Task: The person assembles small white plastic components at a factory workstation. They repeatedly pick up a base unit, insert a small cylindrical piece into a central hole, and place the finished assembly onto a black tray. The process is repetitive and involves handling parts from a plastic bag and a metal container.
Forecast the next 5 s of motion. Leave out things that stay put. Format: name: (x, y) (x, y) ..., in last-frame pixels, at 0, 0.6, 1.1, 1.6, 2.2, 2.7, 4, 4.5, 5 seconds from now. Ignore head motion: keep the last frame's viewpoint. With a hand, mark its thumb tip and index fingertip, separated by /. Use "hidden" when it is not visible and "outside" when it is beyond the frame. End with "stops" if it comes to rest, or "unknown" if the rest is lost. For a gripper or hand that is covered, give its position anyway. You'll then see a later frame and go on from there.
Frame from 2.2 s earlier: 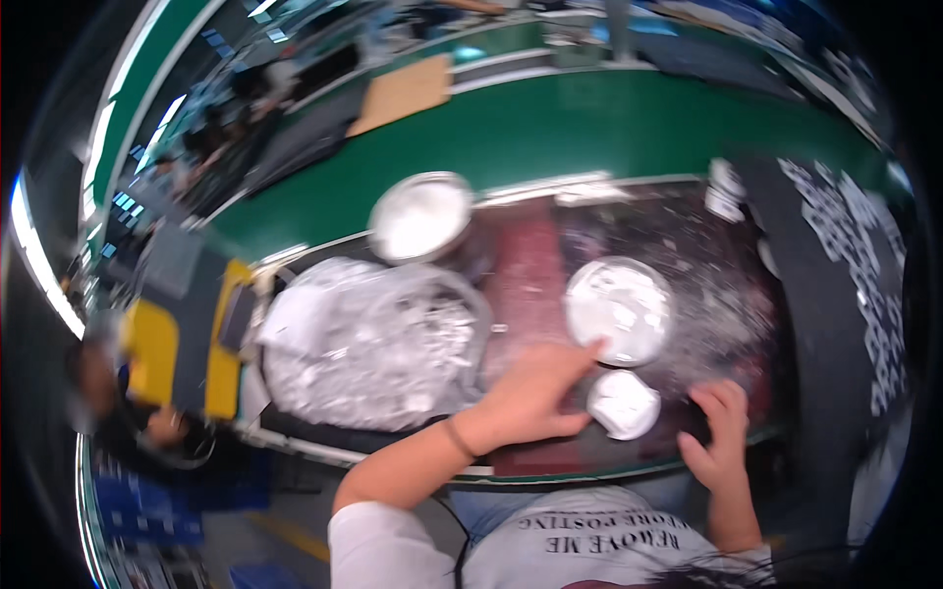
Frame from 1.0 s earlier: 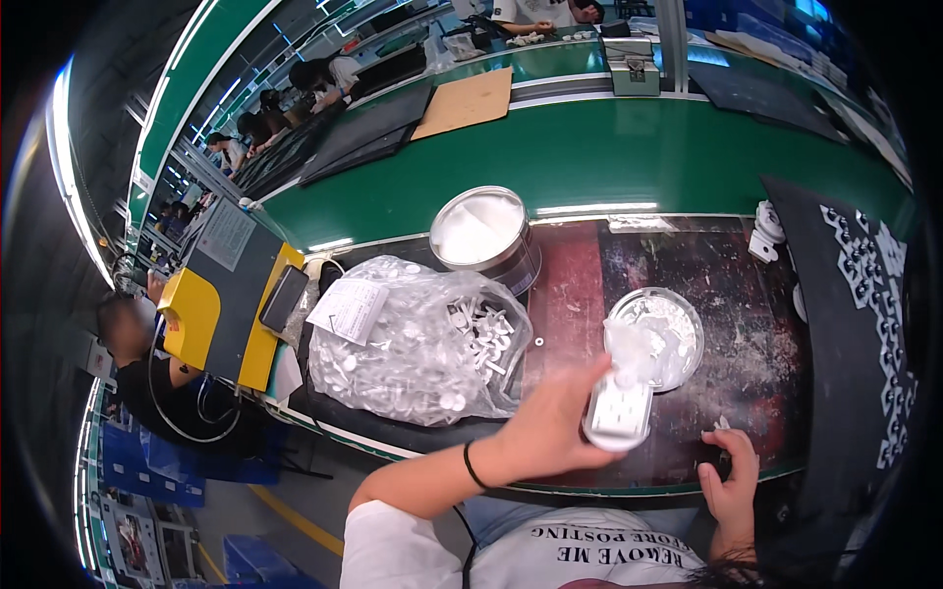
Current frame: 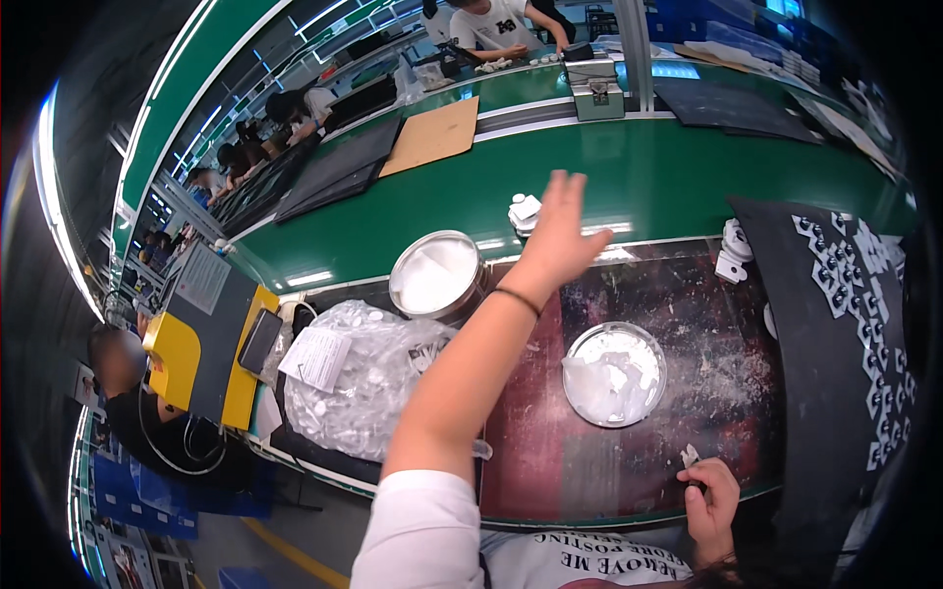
round white base with central hole: (737, 240) (737, 240) (737, 240) (737, 240) (737, 229) (724, 248) (590, 484) (549, 466) (558, 460)
left hand: (600, 240)/(570, 184) (451, 383)/(452, 369) (463, 385)/(465, 364) (462, 404)/(462, 382) (522, 417)/(525, 403) (534, 436)/(541, 419) (572, 516)/(587, 438) (505, 486)/(582, 431) (526, 497)/(576, 412)
right hand: (686, 488)/(690, 474) (683, 489)/(686, 474) (737, 555)/(749, 531) (822, 398)/(829, 363) (703, 250)/(722, 236) (724, 264)/(724, 253) (633, 489)/(628, 440) (583, 512)/(585, 460) (585, 502)/(584, 455)

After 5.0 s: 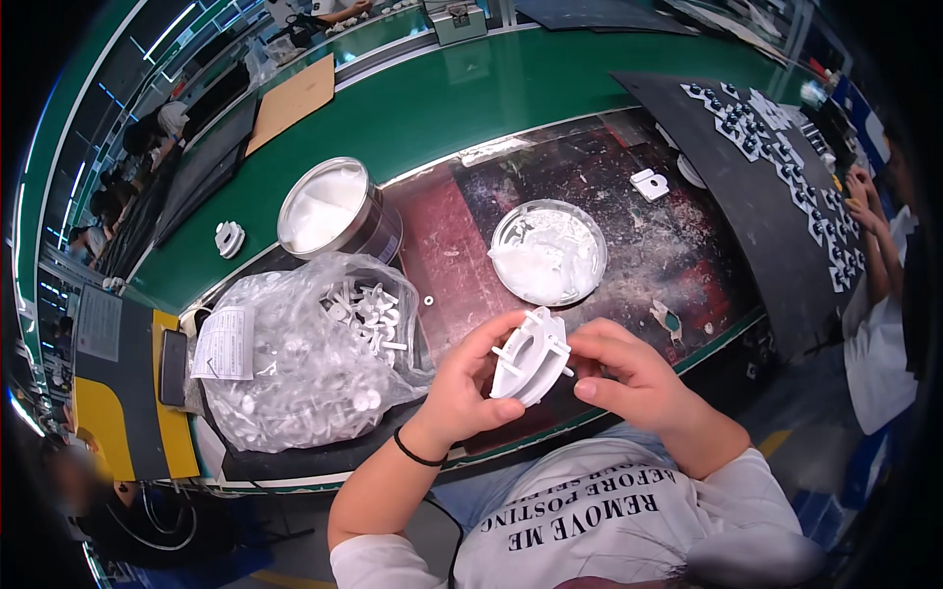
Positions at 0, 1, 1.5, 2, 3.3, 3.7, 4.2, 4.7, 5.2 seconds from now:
round white base with central hole: (529, 358) (536, 361) (547, 348) (539, 376) stops
square white plate with black hub: hidden hidden hidden hidden hidden (811, 219) (778, 215) (563, 376) (566, 394)
left hand: (516, 410)/(520, 306) (540, 399)/(511, 314) (547, 407)/(515, 315) (535, 420)/(512, 318) (403, 318)/(402, 304) (411, 318)/(406, 306) (443, 338)/(439, 326) (529, 388)/(531, 376) (537, 404)/(540, 378)
right hand: (579, 394)/(552, 345) (582, 378)/(553, 347) (584, 370)/(566, 345) (574, 409)/(563, 376) (811, 262)/(820, 248) (800, 223)/(830, 219) (776, 237)/(802, 193) (563, 400)/(563, 334) (585, 420)/(555, 389)

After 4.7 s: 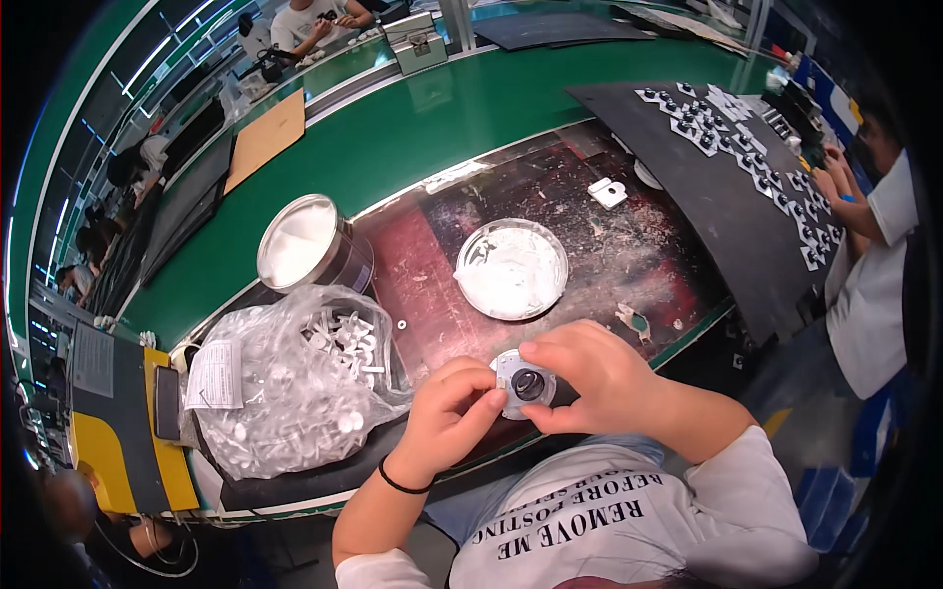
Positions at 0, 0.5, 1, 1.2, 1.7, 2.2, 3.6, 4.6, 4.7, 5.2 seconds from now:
white pin with round head: hidden hidden hidden hidden hidden hidden (470, 365) (563, 256) (563, 256) (571, 248)
left hand: (500, 398)/(501, 387) (509, 413)/(507, 387) (525, 422)/(487, 325) (525, 418)/(486, 319) (535, 419)/(492, 321) (522, 413)/(486, 331) (469, 384)/(457, 368) (480, 384)/(491, 371) stops
right hand: (533, 406)/(520, 343) (554, 423)/(523, 396) (546, 406)/(516, 384) (544, 405)/(522, 379) (540, 406)/(527, 379) (560, 410)/(547, 350) (479, 382)/(468, 358) (575, 256)/(571, 248) (577, 257)/(572, 249) (585, 250)/(582, 243)

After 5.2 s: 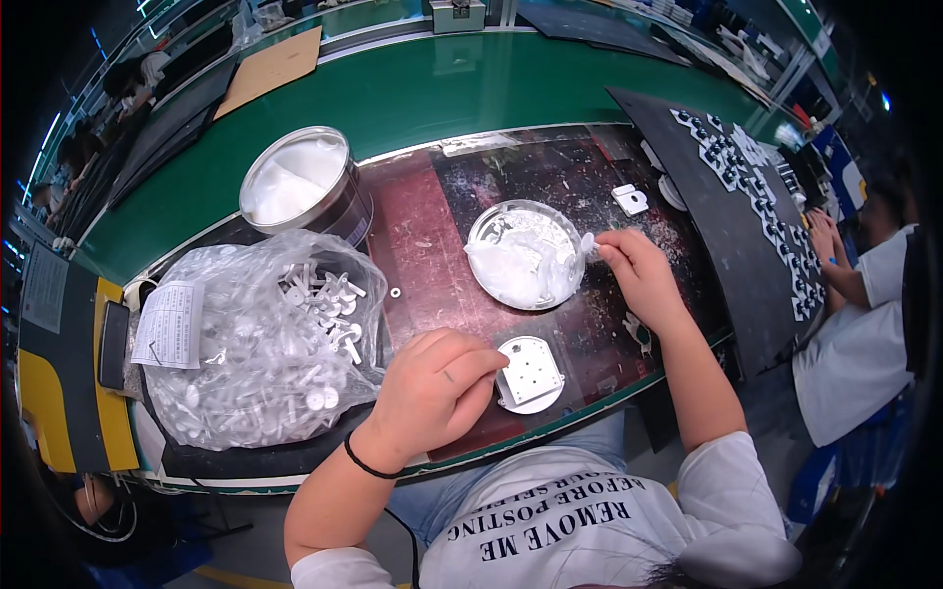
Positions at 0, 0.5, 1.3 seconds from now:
white pin with round head: (588, 246) (586, 256) (556, 337)
left hand: (481, 373)/(498, 362) (483, 379)/(500, 363) (519, 421)/(510, 316)
right hand: (602, 251)/(599, 243) (601, 263)/(599, 252) (556, 345)/(550, 323)

